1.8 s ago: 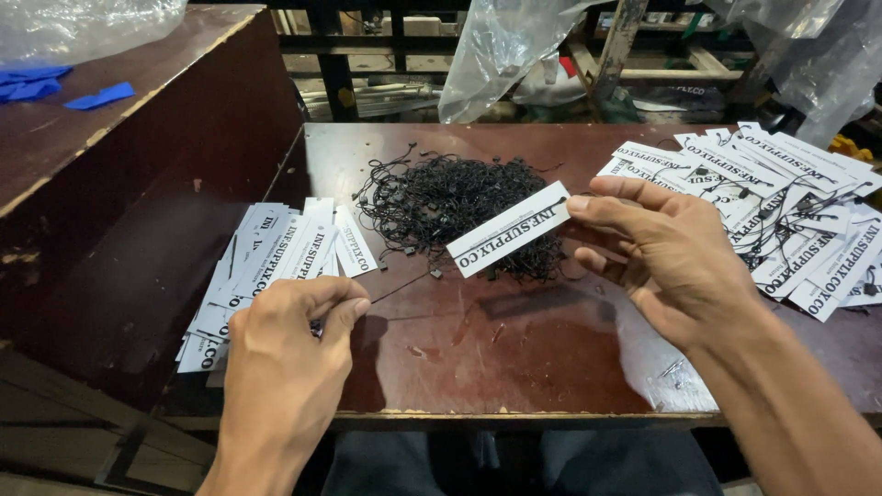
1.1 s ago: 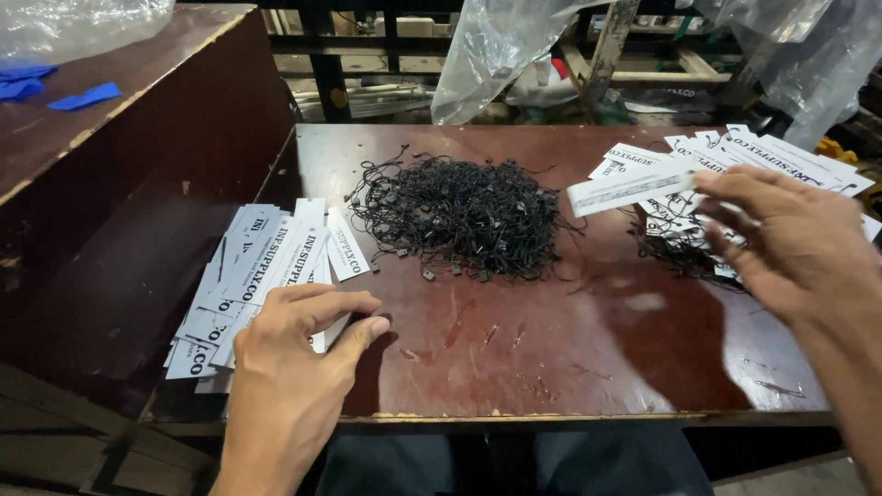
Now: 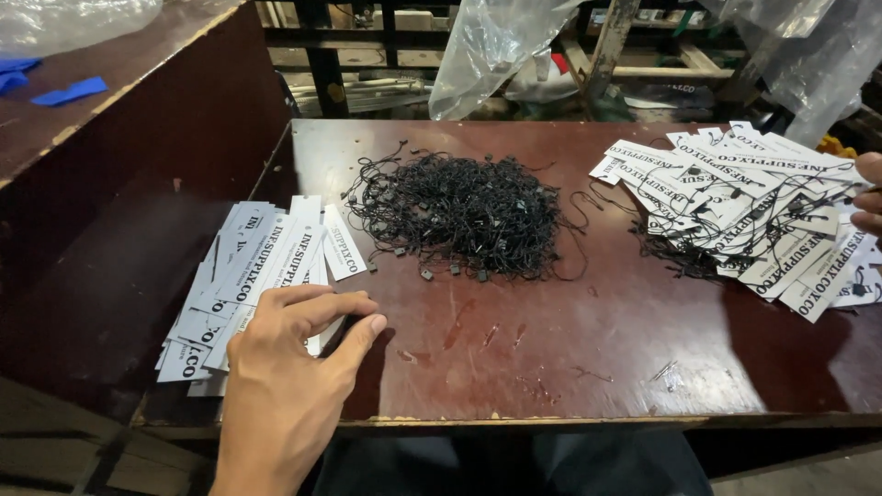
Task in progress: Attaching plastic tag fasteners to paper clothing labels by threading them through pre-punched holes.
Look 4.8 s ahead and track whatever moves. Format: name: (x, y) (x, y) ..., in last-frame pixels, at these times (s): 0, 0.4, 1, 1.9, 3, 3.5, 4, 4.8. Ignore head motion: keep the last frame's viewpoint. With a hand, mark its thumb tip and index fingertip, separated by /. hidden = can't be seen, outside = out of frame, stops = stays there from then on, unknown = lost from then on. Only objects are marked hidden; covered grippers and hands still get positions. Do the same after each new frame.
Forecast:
tangled bunch of black fasteners: (456, 212) (456, 212) (456, 212) (456, 212) (452, 210) (451, 215) (435, 210) (459, 218)
left hand: (380, 321)/(379, 308) (389, 292)/(392, 285) (430, 262)/(441, 263) (491, 245)/(495, 273) (384, 202)/(388, 248) (328, 176)/(328, 229) (295, 161)/(294, 212) (316, 202)/(321, 215)
right hand: (830, 156)/(841, 161) (672, 191)/(687, 183) (516, 236)/(528, 236) (525, 260)/(517, 266) (503, 243)/(499, 206) (528, 201)/(523, 197) (455, 256)/(459, 227) (552, 190)/(553, 183)

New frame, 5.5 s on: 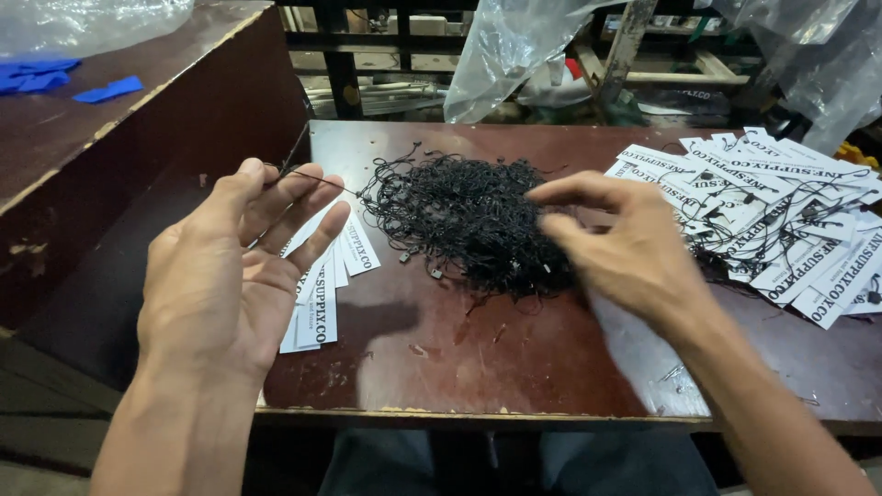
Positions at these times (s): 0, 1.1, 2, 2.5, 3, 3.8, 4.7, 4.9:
black string tag fastener: hidden hidden hidden hidden hidden (370, 277) (412, 288) (444, 277)
tangled bunch of black fasteners: (473, 220) (480, 227) (456, 219) (454, 215) (455, 217) (463, 221) (458, 213) (458, 213)
left hand: (258, 162)/(277, 182) (246, 202)/(253, 213) (403, 278)/(388, 277) (406, 279)/(411, 293) (399, 280)/(406, 296) (357, 250)/(371, 272) (406, 283)/(418, 287) (428, 265)/(439, 276)
right hand: (543, 230)/(525, 201) (558, 215)/(549, 202) (431, 258)/(429, 259) (444, 267)/(445, 266) (456, 245)/(454, 239) (492, 243)/(492, 252) (433, 245)/(429, 245) (447, 273)/(440, 268)

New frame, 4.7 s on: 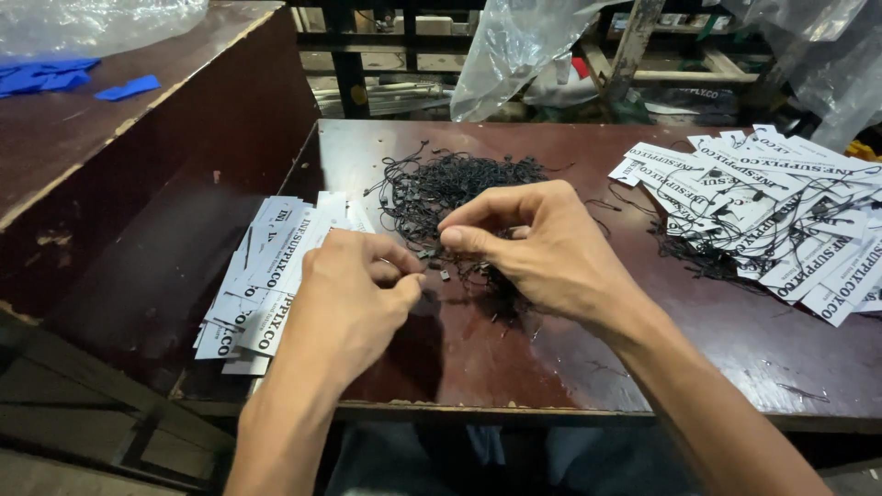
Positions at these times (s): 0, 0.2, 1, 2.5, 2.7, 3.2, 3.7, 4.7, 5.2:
white printed clothing label: (287, 280) (287, 280) (287, 280) (287, 280) (287, 280) (287, 280) (287, 280) (287, 280) (308, 262)
black string tag fastener: (422, 282) (453, 271) (462, 250) (429, 246) (431, 244) (469, 279) (449, 254) (607, 228) (611, 280)
tangled bunch of black fasteners: (466, 211) (466, 211) (477, 207) (491, 212) stops
left hand: (415, 277)/(428, 282) (437, 259)/(448, 271) (436, 242)/(447, 236) (411, 191)/(419, 204) (429, 200)/(433, 210) (460, 285)/(471, 296) (424, 224)/(428, 228) (436, 283)/(441, 289) (356, 248)/(319, 223)
right hand: (443, 240)/(438, 240) (455, 268)/(449, 263) (496, 250)/(483, 242) (437, 250)/(411, 300) (440, 236)/(418, 257) (487, 201)/(476, 204) (454, 256)/(431, 306) (603, 185)/(578, 181) (573, 228)/(565, 234)

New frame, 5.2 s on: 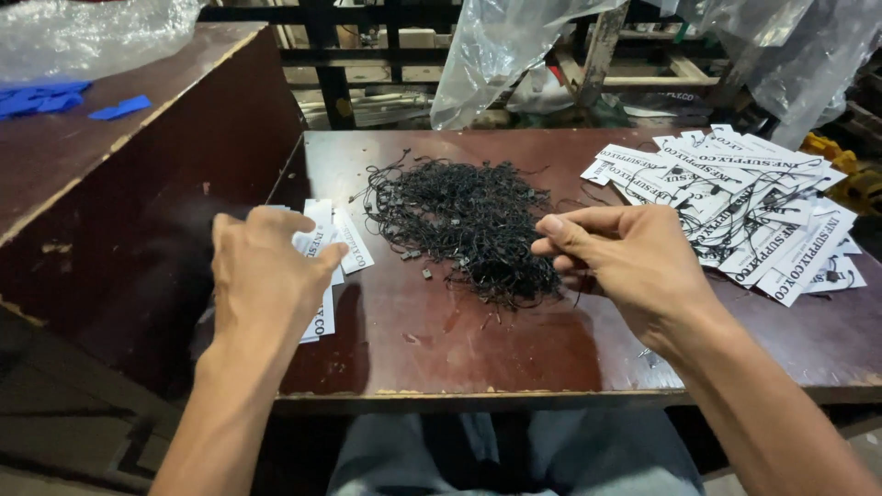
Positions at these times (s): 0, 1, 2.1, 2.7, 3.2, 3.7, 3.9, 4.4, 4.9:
white printed clothing label: (288, 265) (316, 244) (421, 238) (468, 238) (471, 276) (461, 284) (478, 235) (465, 235) (477, 230)
black string tag fastener: (576, 269) (557, 247) (504, 251) (492, 247) (486, 249) (496, 239) (485, 240) (482, 235) (471, 239)
left hand: (341, 248)/(305, 226) (326, 253)/(305, 229) (419, 251)/(427, 250) (470, 258)/(487, 227) (474, 243)/(491, 240) (475, 242)/(483, 260) (470, 240)/(480, 255) (452, 249)/(462, 264) (421, 265)/(429, 285)
right hand: (539, 222)/(533, 228) (535, 238)/(515, 214) (500, 240)/(495, 248) (489, 243)/(481, 256) (487, 246)/(482, 260) (499, 225)/(487, 263) (485, 232)/(479, 255) (504, 216)/(497, 225) (529, 205)/(520, 212)

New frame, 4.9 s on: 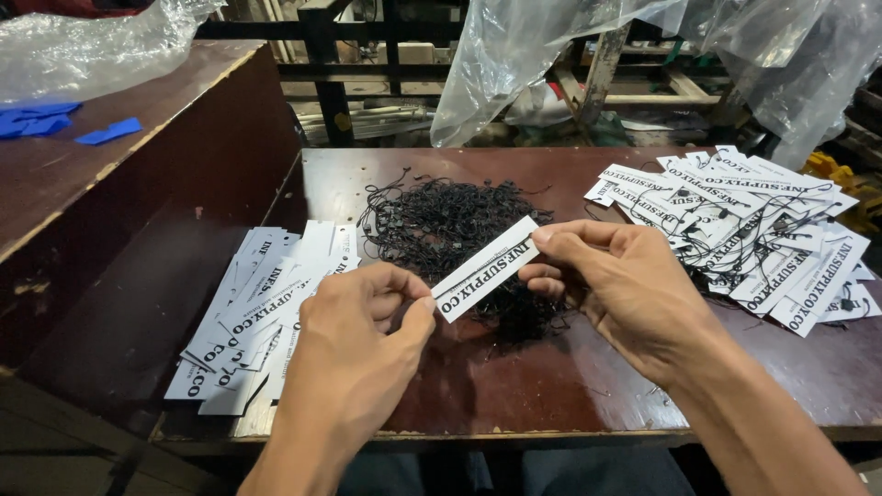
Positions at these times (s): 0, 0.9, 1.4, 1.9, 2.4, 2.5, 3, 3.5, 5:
white printed clothing label: (485, 269) (517, 251) (495, 261) (478, 248) (424, 276) (408, 274) (409, 286) (389, 282) (418, 259)
black string tag fastener: (477, 271) (465, 274) (530, 236) (509, 240) (469, 234) (458, 243) (464, 246) (461, 231) (419, 235)
left hand: (424, 301)/(433, 322) (364, 320)/(373, 339) (376, 324)/(382, 336) (395, 281)/(410, 293) (458, 233)/(443, 237) (442, 232)/(429, 234) (444, 252)/(437, 251) (414, 252)/(401, 246) (406, 206)/(389, 180)
right hand: (537, 235)/(527, 242) (573, 223)/(561, 225) (549, 210)/(535, 220) (524, 196)/(511, 203) (491, 221)/(470, 238) (483, 255)/(473, 255) (490, 254)/(481, 245) (519, 238)/(517, 222) (452, 308)/(452, 309)

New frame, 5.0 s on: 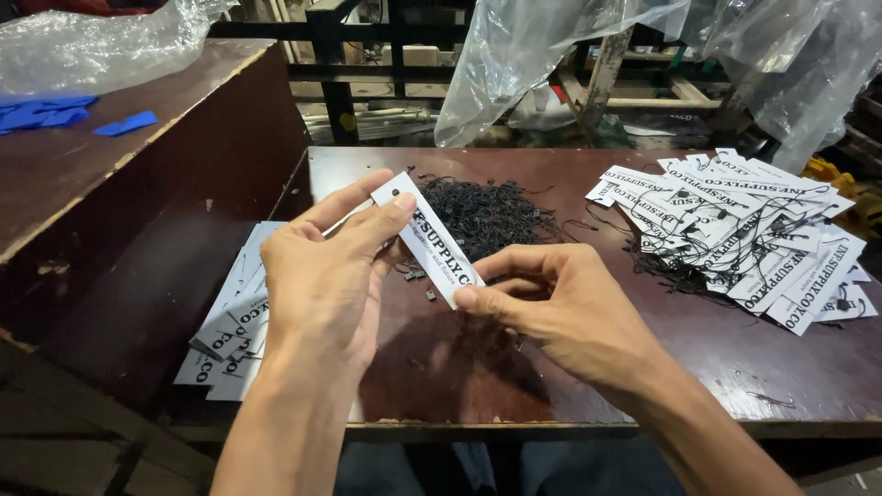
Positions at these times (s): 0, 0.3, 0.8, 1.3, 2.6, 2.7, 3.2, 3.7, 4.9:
white printed clothing label: (429, 240) (495, 194) (745, 166) (766, 182) (753, 179) stops
black string tag fastener: (425, 227) (493, 192) (742, 158) (758, 179) hidden hidden hidden hidden hidden
tangled bunch of black fasteners: (480, 237) (480, 237) (480, 237) (480, 237) (468, 234) (464, 234) (462, 232) (455, 234) (447, 239)
left hand: (413, 199)/(396, 174) (429, 202)/(410, 186) (395, 266)/(389, 250) (399, 266)/(402, 258) (457, 276)/(460, 261) (444, 271)/(441, 253) (490, 261)/(472, 222) (467, 264)/(464, 252) (372, 215)/(338, 195)
right hand: (455, 299)/(456, 301) (536, 253)/(520, 246) (756, 187)/(772, 185) (785, 188)/(811, 184) (521, 248)/(516, 251) (516, 249)/(513, 250) (508, 246)/(502, 243) (502, 242)/(501, 241) (491, 257)/(489, 233)

